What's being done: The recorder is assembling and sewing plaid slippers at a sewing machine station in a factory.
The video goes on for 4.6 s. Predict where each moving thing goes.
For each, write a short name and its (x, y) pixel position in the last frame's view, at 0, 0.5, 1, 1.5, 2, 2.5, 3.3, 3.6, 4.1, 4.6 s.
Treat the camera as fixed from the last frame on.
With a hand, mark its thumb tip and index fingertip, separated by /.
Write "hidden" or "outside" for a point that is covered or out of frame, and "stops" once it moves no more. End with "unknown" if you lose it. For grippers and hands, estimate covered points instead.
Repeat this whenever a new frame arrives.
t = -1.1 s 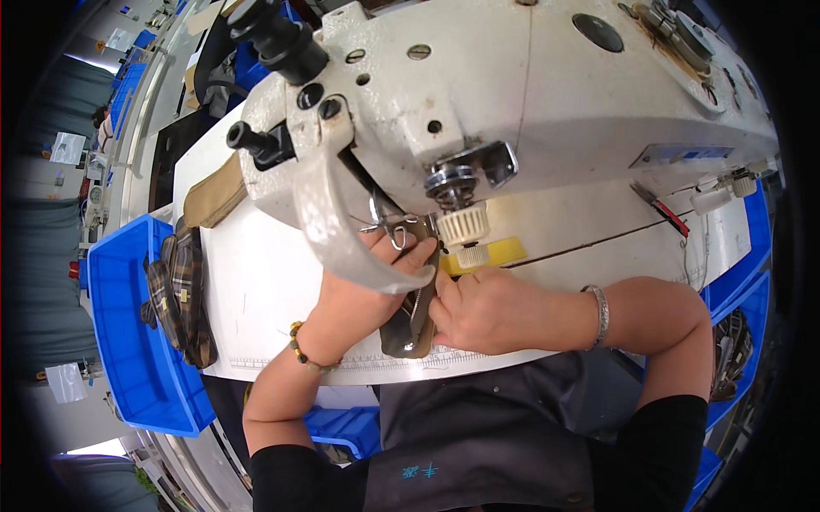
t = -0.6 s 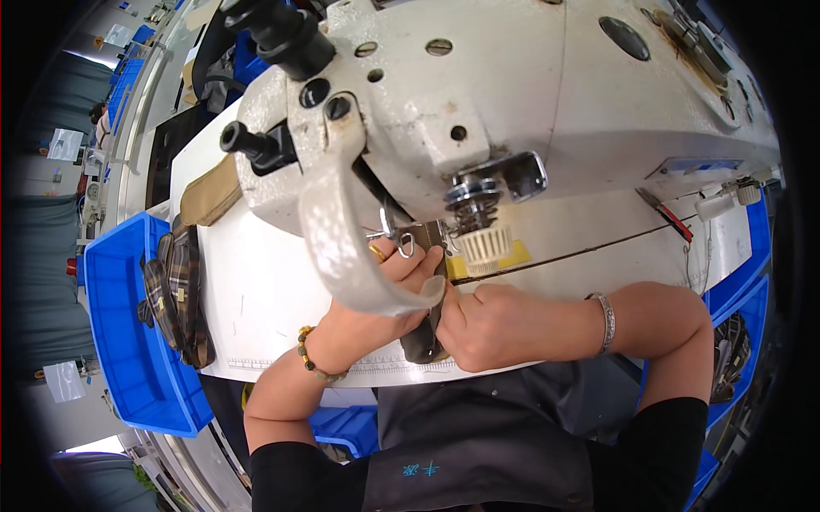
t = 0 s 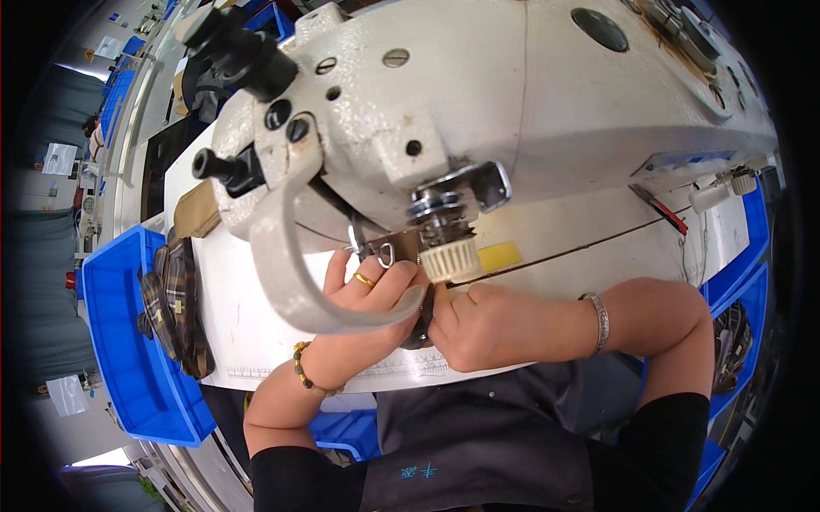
plaid and tan fabric slipper piece: (410, 271) (416, 267) (415, 253) (375, 256) (380, 255) (398, 248) hidden hidden hidden hidden
left hand: (406, 296)/(412, 281) (405, 299)/(431, 274) (404, 258)/(412, 244) (396, 313)/(397, 293) (398, 312)/(408, 281) (410, 296)/(423, 277) (410, 251)/(404, 247) (388, 254)/(386, 239) (389, 261)/(402, 250) (392, 262)/(407, 243)
right hand: (457, 323)/(457, 304) (450, 326)/(453, 308) (449, 298)/(459, 292) (448, 303)/(455, 285) (458, 311)/(461, 305) (450, 323)/(450, 305) (449, 281)/(447, 272) (448, 280)/(433, 261) (445, 292)/(422, 267) (442, 282)/(430, 266)

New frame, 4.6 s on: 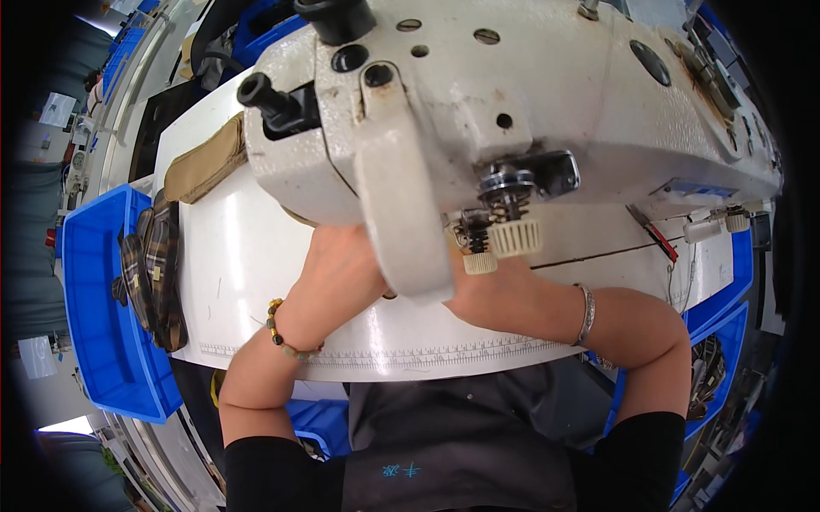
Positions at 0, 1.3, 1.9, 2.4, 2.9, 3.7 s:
left hand: (388, 251)/(405, 234) (389, 247)/(403, 229) (388, 241)/(401, 226) (391, 244)/(401, 230) (385, 248)/(387, 238) (387, 233)/(392, 228)
right hand: (436, 277)/(426, 260) (456, 256)/(462, 245) (454, 273)/(459, 262) (453, 272)/(452, 252) (455, 268)/(463, 256) (461, 268)/(474, 266)

